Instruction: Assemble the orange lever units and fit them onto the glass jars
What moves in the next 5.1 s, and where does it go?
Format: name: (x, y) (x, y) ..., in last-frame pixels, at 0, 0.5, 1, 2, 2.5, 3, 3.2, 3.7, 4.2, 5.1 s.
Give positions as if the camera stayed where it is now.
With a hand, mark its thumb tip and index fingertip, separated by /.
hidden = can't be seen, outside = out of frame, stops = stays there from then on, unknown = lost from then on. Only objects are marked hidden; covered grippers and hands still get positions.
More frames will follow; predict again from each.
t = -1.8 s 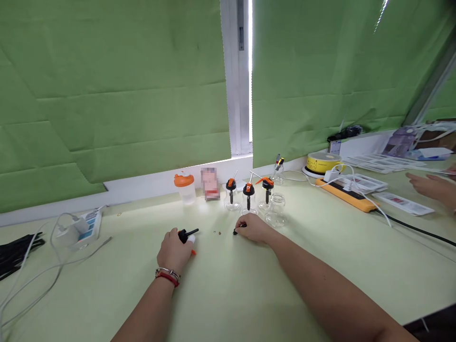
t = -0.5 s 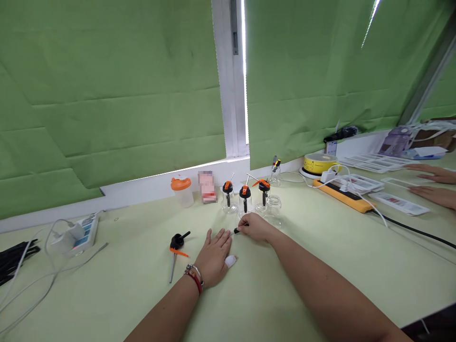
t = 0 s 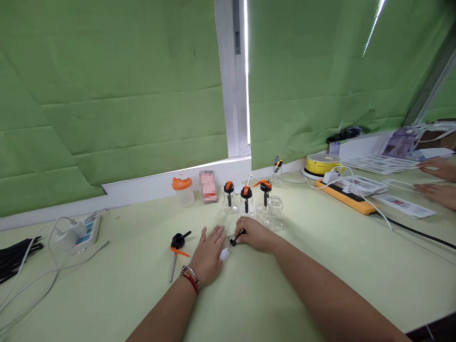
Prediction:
black cap with metal spout: (177, 241) (177, 241) (177, 241) (201, 252) (207, 273) (207, 279) (205, 278) (202, 261) (204, 260) (203, 256)
orange lever: (180, 252) (180, 252) (180, 252) (204, 245) (197, 270) (200, 274) (197, 272) (186, 277) (190, 277) (188, 270)
left hand: (225, 250)/(230, 237) (212, 251)/(218, 248) (210, 245)/(214, 240) (194, 264)/(198, 258) (203, 283)/(208, 276) (201, 291)/(211, 284) (202, 287)/(209, 283) (200, 265)/(202, 274) (202, 261)/(211, 268) (198, 254)/(200, 267)
right hand: (238, 240)/(235, 238) (233, 244)/(231, 237) (232, 241)/(231, 235) (213, 267)/(219, 277) (211, 257)/(219, 263) (212, 267)/(219, 273) (208, 264)/(217, 275) (212, 271)/(206, 264) (209, 264)/(210, 267) (208, 270)/(204, 260)

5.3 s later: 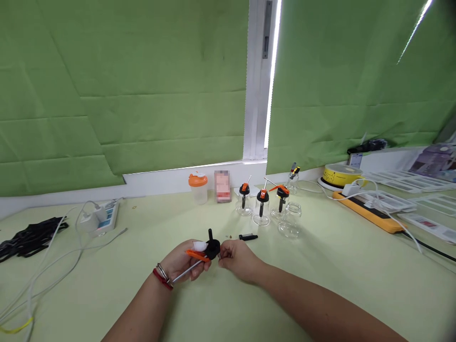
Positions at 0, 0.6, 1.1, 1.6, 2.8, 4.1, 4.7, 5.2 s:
black cap with metal spout: (212, 249) (199, 234) (218, 222) (224, 216) (161, 237) stops
orange lever: (197, 256) (195, 252) (197, 252) (194, 243) (196, 239) (196, 239) hidden hidden
clear glass jar: (279, 213) (279, 213) (279, 213) (279, 213) (279, 213) (238, 252) (210, 296) (200, 290)
black cap with metal spout: (283, 193) (283, 193) (283, 193) (283, 193) (283, 193) (245, 226) (207, 245) (200, 247)
orange lever: (279, 188) (279, 188) (279, 188) (279, 188) (279, 188) (250, 226) (218, 243) (214, 245)
black plastic tube: (281, 205) (281, 205) (281, 205) (281, 205) (281, 205) (240, 250) (210, 287) (200, 284)
left hand: (206, 241)/(213, 254) (203, 237)/(195, 240) (205, 239)/(197, 241) (191, 231)/(192, 239) (166, 243)/(160, 242) (225, 259)/(217, 222) (217, 254)/(219, 240) (208, 240)/(212, 243)
right hand: (221, 265)/(220, 262) (217, 244)/(217, 244) (224, 223)/(227, 230) (228, 217)/(231, 223) (289, 197)/(291, 185) (238, 230)/(240, 214) (239, 222)/(242, 243) (234, 230)/(234, 239)

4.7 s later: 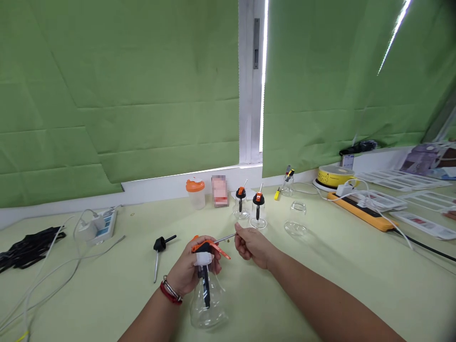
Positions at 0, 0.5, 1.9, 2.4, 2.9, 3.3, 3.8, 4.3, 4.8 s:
clear glass jar: (207, 299) (198, 295) (200, 279) (216, 256) (221, 249) (220, 243) (223, 247) (216, 244) (278, 233)
black cap with metal spout: (204, 250) (198, 252) (190, 245) (191, 241) (198, 249) (196, 246) (199, 249) (193, 248) (187, 243)
orange lever: (215, 247) (212, 250) (204, 239) (200, 225) (201, 228) (198, 225) (201, 227) (199, 231) (189, 226)
black plastic tube: (207, 290) (198, 289) (199, 276) (213, 254) (213, 247) (217, 243) (221, 246) (210, 244) (208, 234)
left hand: (213, 258)/(216, 244) (205, 244)/(210, 247) (195, 236)/(197, 240) (190, 229)/(193, 227) (199, 232)/(199, 240) (196, 231)/(198, 240) (199, 231)/(200, 242) (197, 231)/(195, 245) (188, 229)/(187, 239)
right hand: (235, 225)/(238, 246) (230, 234)/(231, 243) (232, 249)/(230, 256) (230, 233)/(218, 254) (231, 267)/(216, 241) (234, 257)/(226, 220) (231, 241)/(227, 221) (227, 256)/(216, 260) (274, 244)/(281, 224)

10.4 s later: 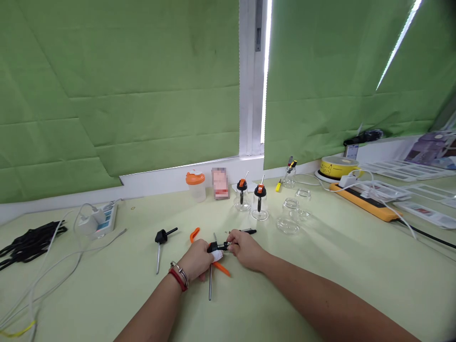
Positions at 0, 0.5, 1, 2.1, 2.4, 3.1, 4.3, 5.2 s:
black plastic tube: (228, 246) (228, 246) (228, 246) (228, 246) (231, 245) (251, 232) (257, 234) (246, 240)
right hand: (230, 247)/(228, 245) (230, 248)/(228, 244) (230, 248)/(227, 242) (230, 248)/(225, 240) (233, 248)/(229, 242) (246, 232)/(251, 236) (255, 231)/(261, 236) (248, 243)/(250, 241)

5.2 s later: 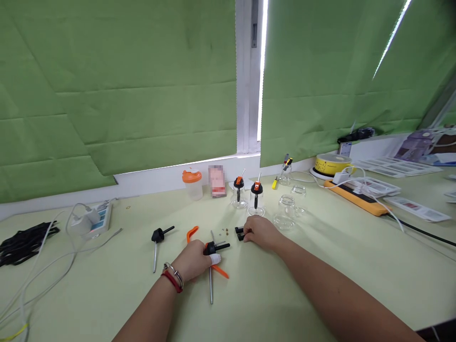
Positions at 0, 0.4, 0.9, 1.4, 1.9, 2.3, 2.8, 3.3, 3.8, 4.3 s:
black cap with metal spout: (210, 248) (210, 248) (215, 248) (221, 252) (225, 286) (228, 290) (221, 245) (230, 237) (190, 215) (140, 237)
orange lever: (219, 271) (219, 272) (217, 275) (213, 276) (207, 292) (206, 301) (207, 257) (187, 242) (186, 241) (185, 239)
short metal pin: hidden hidden hidden hidden (227, 252) (217, 238) stops
left hand: (220, 256)/(208, 262) (218, 257)/(208, 261) (218, 260)/(211, 258) (219, 265)/(220, 262) (219, 304)/(232, 290) (221, 309)/(228, 294) (215, 256)/(212, 255) (184, 234)/(182, 243) (186, 227)/(186, 211) (146, 246)/(142, 239)
right hand: (245, 239)/(247, 238) (240, 237)/(242, 236) (225, 254)/(227, 253) (226, 252)/(233, 250) (223, 238)/(230, 246) (221, 246)/(215, 249) (220, 239)/(221, 242) (229, 228)/(230, 237) (227, 228)/(229, 219) (250, 199)/(255, 191)

